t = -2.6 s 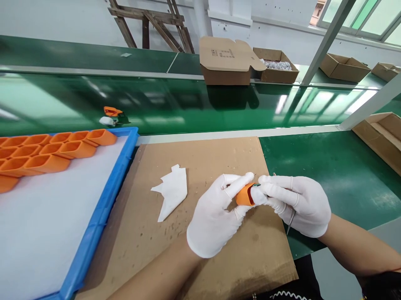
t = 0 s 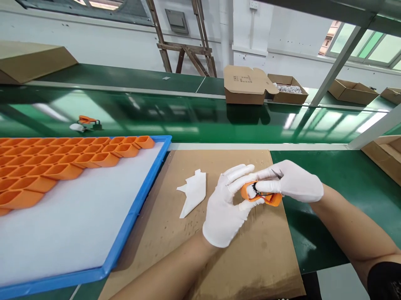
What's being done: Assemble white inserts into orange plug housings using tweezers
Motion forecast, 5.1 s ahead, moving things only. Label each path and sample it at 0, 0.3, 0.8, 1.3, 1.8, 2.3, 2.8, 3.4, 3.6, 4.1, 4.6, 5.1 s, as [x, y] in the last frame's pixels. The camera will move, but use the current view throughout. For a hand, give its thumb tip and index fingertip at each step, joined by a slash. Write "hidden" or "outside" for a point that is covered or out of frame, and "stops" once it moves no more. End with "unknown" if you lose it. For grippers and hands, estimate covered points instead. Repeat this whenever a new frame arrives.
orange plug housing: [247, 191] [249, 193] [252, 185] [259, 188] [260, 191] [261, 192] [262, 195] [260, 193] [262, 192] [261, 188] [263, 195] [260, 195]
white insert with wired orange plug cap: [263, 194] [266, 197] [264, 193] [268, 195] [270, 197] [271, 198] [272, 202] [273, 191] [278, 200] [273, 198] [271, 203] [267, 204]
metal tweezers: [275, 173] [275, 175] [298, 168] [279, 179] [279, 185] [279, 187] [280, 190] [283, 185] [284, 183] [284, 189] [313, 180] [302, 195]
left hand: [261, 196]/[257, 177] [260, 194]/[261, 178] [258, 192]/[256, 175] [267, 197]/[263, 183] [269, 200]/[263, 187] [272, 202]/[263, 187] [271, 204]/[264, 189] [269, 199]/[259, 181] [273, 203]/[258, 175] [266, 198]/[260, 180] [273, 205]/[269, 190] [272, 203]/[274, 189]
right hand: [251, 189]/[249, 192] [249, 195]/[250, 196] [287, 159]/[276, 168] [283, 182]/[274, 166] [273, 181]/[284, 198] [274, 185]/[277, 196] [271, 188]/[273, 196] [271, 191]/[268, 180] [268, 190]/[265, 200] [266, 190]/[266, 196] [308, 175]/[292, 182] [284, 196]/[278, 195]

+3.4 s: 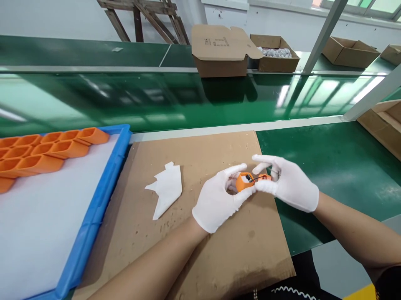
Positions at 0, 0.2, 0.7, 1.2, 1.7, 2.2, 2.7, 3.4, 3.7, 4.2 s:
orange plug housing: [243, 182] [244, 182] [243, 177] [245, 185] [242, 184] [243, 187] [244, 187] [239, 189] [236, 192] [236, 194]
white insert with wired orange plug cap: [258, 178] [262, 189] [258, 187] [255, 193] [251, 194] [252, 197] [252, 197] [250, 197] [246, 202] [243, 205]
metal tweezers: [268, 171] [268, 169] [269, 176] [300, 165] [286, 184] [288, 181] [285, 182] [265, 168] [263, 176] [262, 177]
left hand: [254, 188]/[243, 167] [257, 192]/[239, 162] [250, 187]/[242, 167] [256, 196]/[254, 178] [255, 194]/[260, 176] [255, 196]/[260, 177] [255, 197]/[259, 174] [254, 201]/[256, 176] [252, 211]/[261, 181] [247, 216]/[262, 186]
right hand: [254, 179]/[251, 166] [247, 180]/[248, 189] [247, 179]/[250, 185] [293, 160]/[276, 169] [263, 189]/[258, 187] [273, 188]/[261, 187] [262, 190]/[260, 188] [263, 174]/[252, 162] [259, 181]/[259, 186] [255, 179]/[254, 185]

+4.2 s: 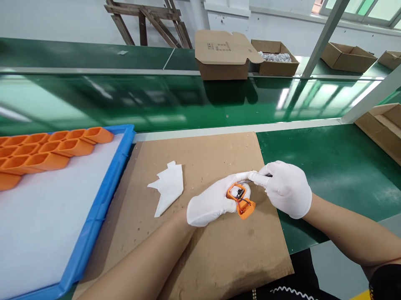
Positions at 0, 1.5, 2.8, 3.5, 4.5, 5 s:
orange plug housing: [236, 193] [238, 195] [237, 189] [243, 198] hidden hidden
white insert with wired orange plug cap: [243, 203] [245, 207] [244, 199] [250, 211] hidden hidden
metal tweezers: [262, 177] [259, 179] [265, 171] [265, 170] [251, 167] [252, 163]
left hand: [246, 214]/[261, 185] [245, 216]/[260, 182] [243, 208]/[252, 165] [260, 212]/[264, 184] unknown
right hand: [255, 178]/[254, 184] [252, 181]/[247, 186] [263, 170]/[257, 170] [250, 174]/[253, 164] [251, 168]/[245, 170] [249, 164]/[245, 167]

